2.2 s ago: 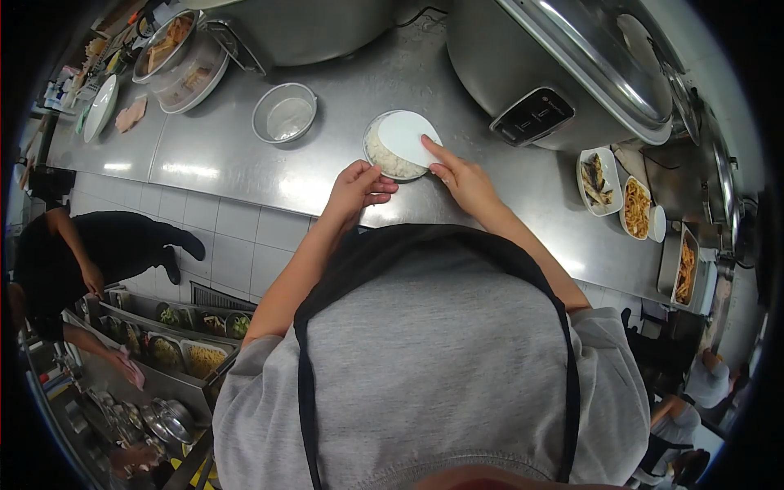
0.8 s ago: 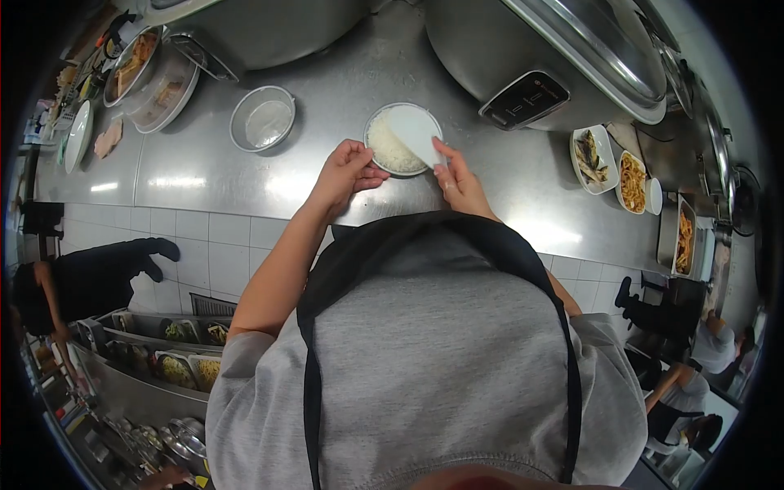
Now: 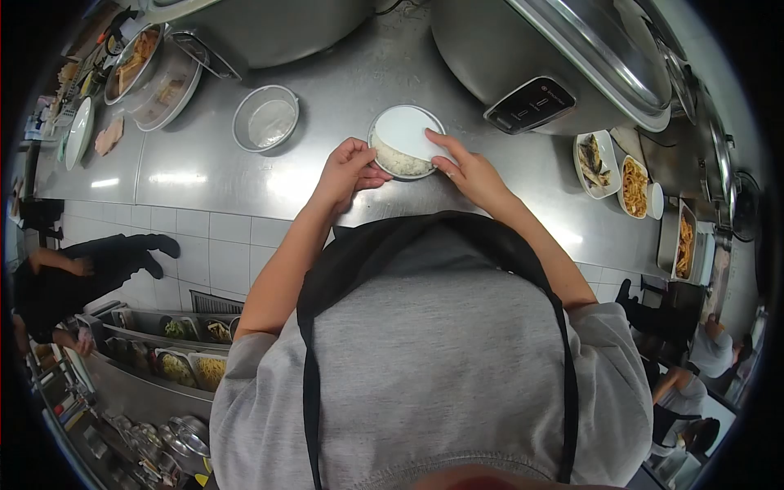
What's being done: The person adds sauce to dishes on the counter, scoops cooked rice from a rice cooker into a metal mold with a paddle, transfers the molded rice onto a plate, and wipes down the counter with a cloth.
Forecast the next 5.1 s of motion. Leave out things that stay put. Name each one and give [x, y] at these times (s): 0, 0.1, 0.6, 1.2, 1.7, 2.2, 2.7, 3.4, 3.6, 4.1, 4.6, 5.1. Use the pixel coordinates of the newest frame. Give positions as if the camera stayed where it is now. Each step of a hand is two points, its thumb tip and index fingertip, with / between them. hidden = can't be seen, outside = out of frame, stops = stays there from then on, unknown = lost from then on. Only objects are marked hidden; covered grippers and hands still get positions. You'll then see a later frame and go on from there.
round metal mold with rice: [407, 143] [406, 141] [401, 137] [397, 131] [300, 213] [165, 302] [159, 313] [80, 232] [69, 207] [67, 166] [79, 140] [86, 142]
white plastic rice paddle: [413, 134] [413, 131] [414, 132] [409, 125] [316, 117] [87, 137] [141, 13] outside outside stops
left hand: [373, 149]/[373, 153] [374, 147]/[375, 152] [369, 150]/[370, 154] [375, 150]/[372, 153] [272, 247]/[276, 245] [164, 333]/[166, 335] [156, 338]/[159, 341] [72, 255]/[74, 256] [61, 230]/[62, 229] [52, 189]/[56, 185] [49, 180]/[51, 175] [70, 120]/[76, 113]
right hand: [438, 158]/[434, 131] [438, 157]/[435, 132] [434, 162]/[434, 137] [429, 155]/[427, 125] [304, 163]/[301, 160] [93, 168]/[88, 132] outside outside unknown

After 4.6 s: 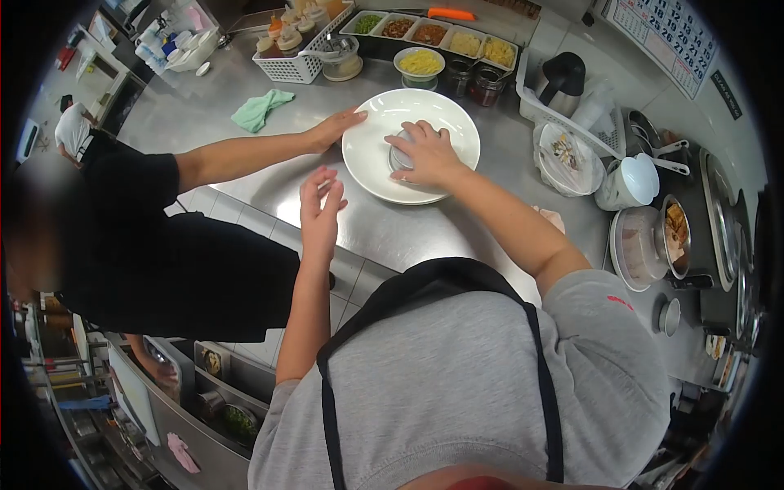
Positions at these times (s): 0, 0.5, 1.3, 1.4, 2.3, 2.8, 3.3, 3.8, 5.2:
round metal mold with rice: [409, 154] [419, 167] [416, 169] [416, 171] [441, 161] [441, 161] [441, 161] [441, 161] hidden
empty round metal mold: [668, 316] [668, 316] [668, 316] [668, 316] [668, 316] [668, 318] [593, 236] [651, 112] [645, 129]
pink cloth: [550, 220] [550, 220] [550, 220] [550, 220] [550, 220] [550, 220] [550, 220] [550, 220] [580, 320]
white oval plate: [410, 151] [410, 151] [410, 151] [410, 151] [410, 151] [410, 151] [410, 151] [410, 151] [424, 161]
left hand: [338, 183]/[334, 172] [452, 116]/[442, 107] [447, 125]/[439, 111] [441, 121]/[431, 101] [484, 280]/[495, 272] [525, 284]/[533, 280] [520, 305]/[526, 302] [466, 326]/[469, 322] [406, 206]/[401, 198]
right hand: [397, 176]/[391, 140] [394, 138]/[391, 119] [391, 144]/[385, 123] [394, 142]/[387, 120] [531, 264]/[525, 259] [654, 334]/[661, 332] [626, 290]/[629, 278] [663, 129]/[663, 112] [596, 325]/[595, 326]

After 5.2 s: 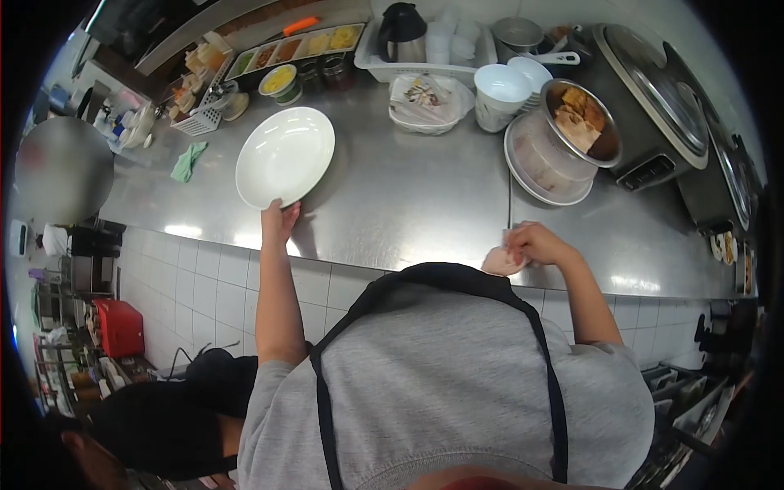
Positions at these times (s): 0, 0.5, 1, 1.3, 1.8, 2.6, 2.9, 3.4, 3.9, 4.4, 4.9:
pink cloth: [503, 257] [532, 228] [669, 278] [625, 208] [626, 236] [664, 182] [698, 268] [666, 199] [658, 155] [662, 169] [666, 184]
white oval plate: [285, 158] [414, 205] [443, 199] stops
left hand: [280, 199]/[282, 195] [363, 235]/[360, 226] [387, 232]/[382, 227] [357, 228]/[329, 219] [300, 243]/[269, 238] [515, 216]/[480, 194] [578, 194]/[561, 166] [622, 197]/[615, 176] [618, 215]/[608, 198] [617, 221]/[608, 205] [610, 236]/[604, 219]
right hand: [518, 256]/[515, 257] [553, 244]/[544, 238] [669, 272]/[672, 265] [636, 234]/[637, 224] [635, 243]/[634, 237] [663, 188]/[670, 185] [701, 278]/[700, 279] [660, 211]/[661, 198] [660, 140]/[663, 135] [652, 137]/[653, 131] [658, 172]/[656, 164]

